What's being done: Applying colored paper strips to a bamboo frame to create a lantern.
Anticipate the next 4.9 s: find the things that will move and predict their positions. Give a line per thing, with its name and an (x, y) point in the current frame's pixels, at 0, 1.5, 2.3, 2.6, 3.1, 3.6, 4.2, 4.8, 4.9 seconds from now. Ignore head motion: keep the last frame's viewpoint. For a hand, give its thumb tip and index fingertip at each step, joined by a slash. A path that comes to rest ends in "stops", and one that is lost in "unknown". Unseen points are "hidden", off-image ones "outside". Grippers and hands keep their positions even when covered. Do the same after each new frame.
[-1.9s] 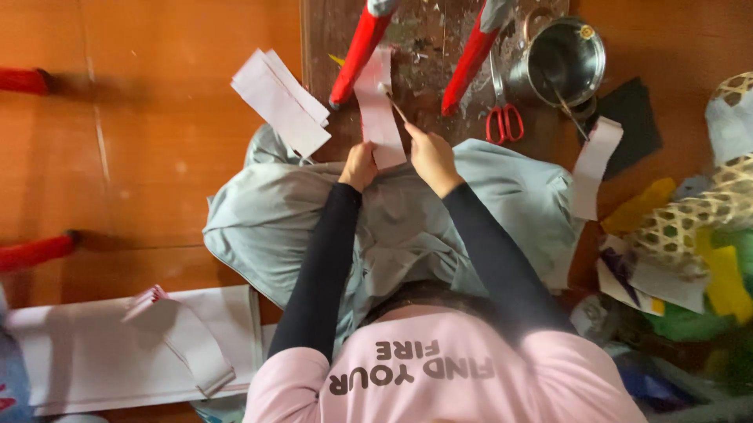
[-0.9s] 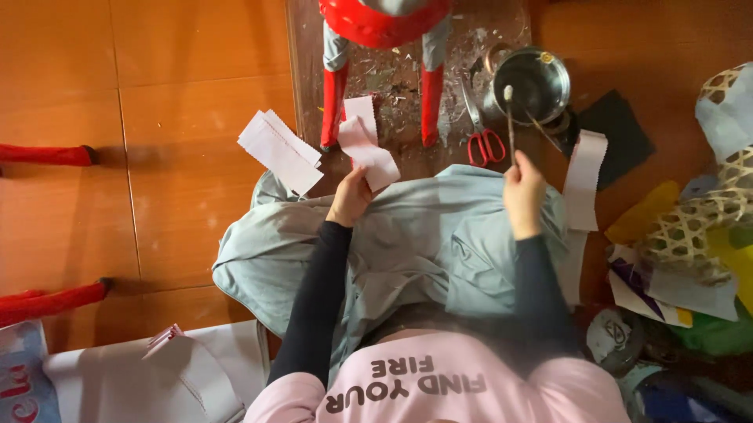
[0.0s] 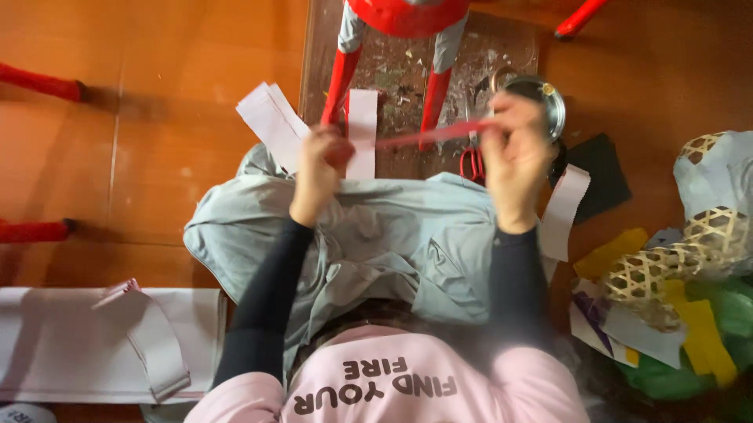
wooden glue applicator stick: hidden (506, 140) (506, 140) (506, 140) (506, 140) (512, 135) (518, 131) stops
red paper strip with white back: (418, 137) outside outside outside outside hidden hidden hidden hidden
red paper strip with white back: (362, 129) (362, 129) (362, 129) (362, 129) (362, 129) (362, 129) (401, 119) (403, 132) (404, 131)
left hand: (355, 155)/(349, 147) outside outside outside outside (331, 109)/(336, 114) (379, 171)/(365, 176) (365, 165)/(353, 162) (366, 165)/(352, 162)
right hand: (484, 127)/(485, 123) (443, 43)/(450, 36) (471, 41)/(483, 41) (472, 49)/(481, 51) (449, 55)/(458, 39) (507, 125)/(514, 120) (508, 155)/(517, 142) (501, 159)/(491, 157) (504, 159)/(493, 157)

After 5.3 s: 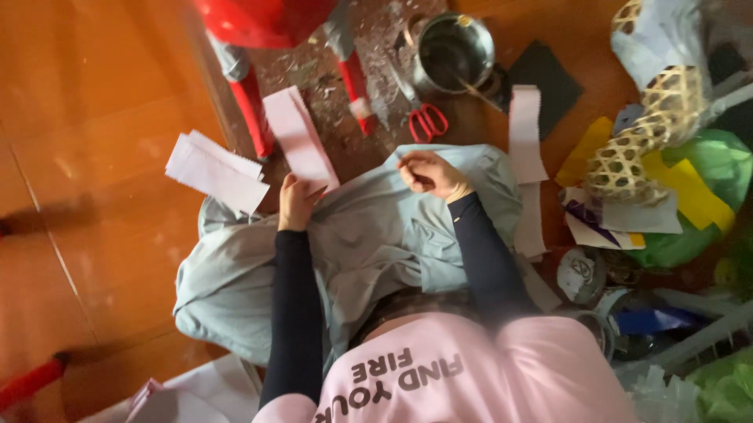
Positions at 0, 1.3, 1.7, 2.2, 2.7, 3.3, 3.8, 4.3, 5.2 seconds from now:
wooden glue applicator stick: (380, 136) (340, 205) (374, 164) (425, 101) (425, 101) (425, 101) (425, 101) (425, 101) hidden
red paper strip with white back: (300, 141) (316, 143) (312, 140) (327, 174) (286, 97) outside outside outside hidden
left hand: (304, 180)/(305, 175) (314, 176)/(319, 175) (305, 174)/(317, 170) (315, 188)/(329, 188) (206, 170)/(188, 160) outside outside outside unknown
right hand: (413, 157)/(400, 160) (372, 225)/(360, 212) (429, 190)/(422, 174) (341, 190)/(331, 188) (340, 51)/(335, 48) outside outside (287, 9)/outside unknown

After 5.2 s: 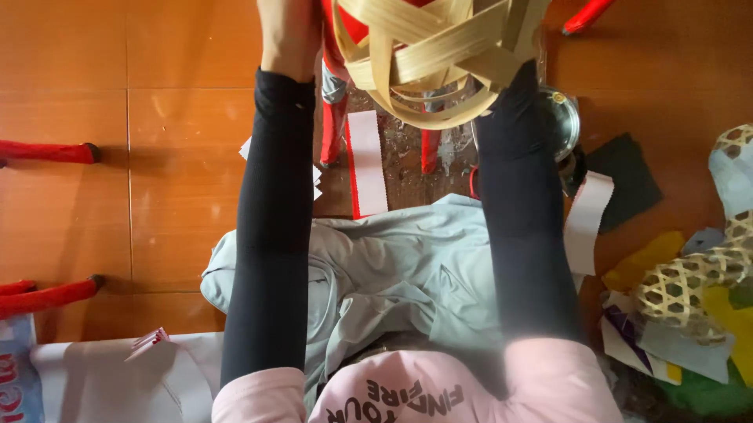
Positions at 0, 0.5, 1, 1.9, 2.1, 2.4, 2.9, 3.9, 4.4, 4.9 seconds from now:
wooden glue applicator stick: hidden hidden (529, 109) (518, 114) (514, 117) (526, 104) (538, 100) (536, 100) (483, 129) (381, 120)
red paper strip with white back: (367, 163) (367, 163) (377, 132) (378, 137) (377, 136) (377, 133) (379, 133) (377, 133) (381, 130) (365, 135)

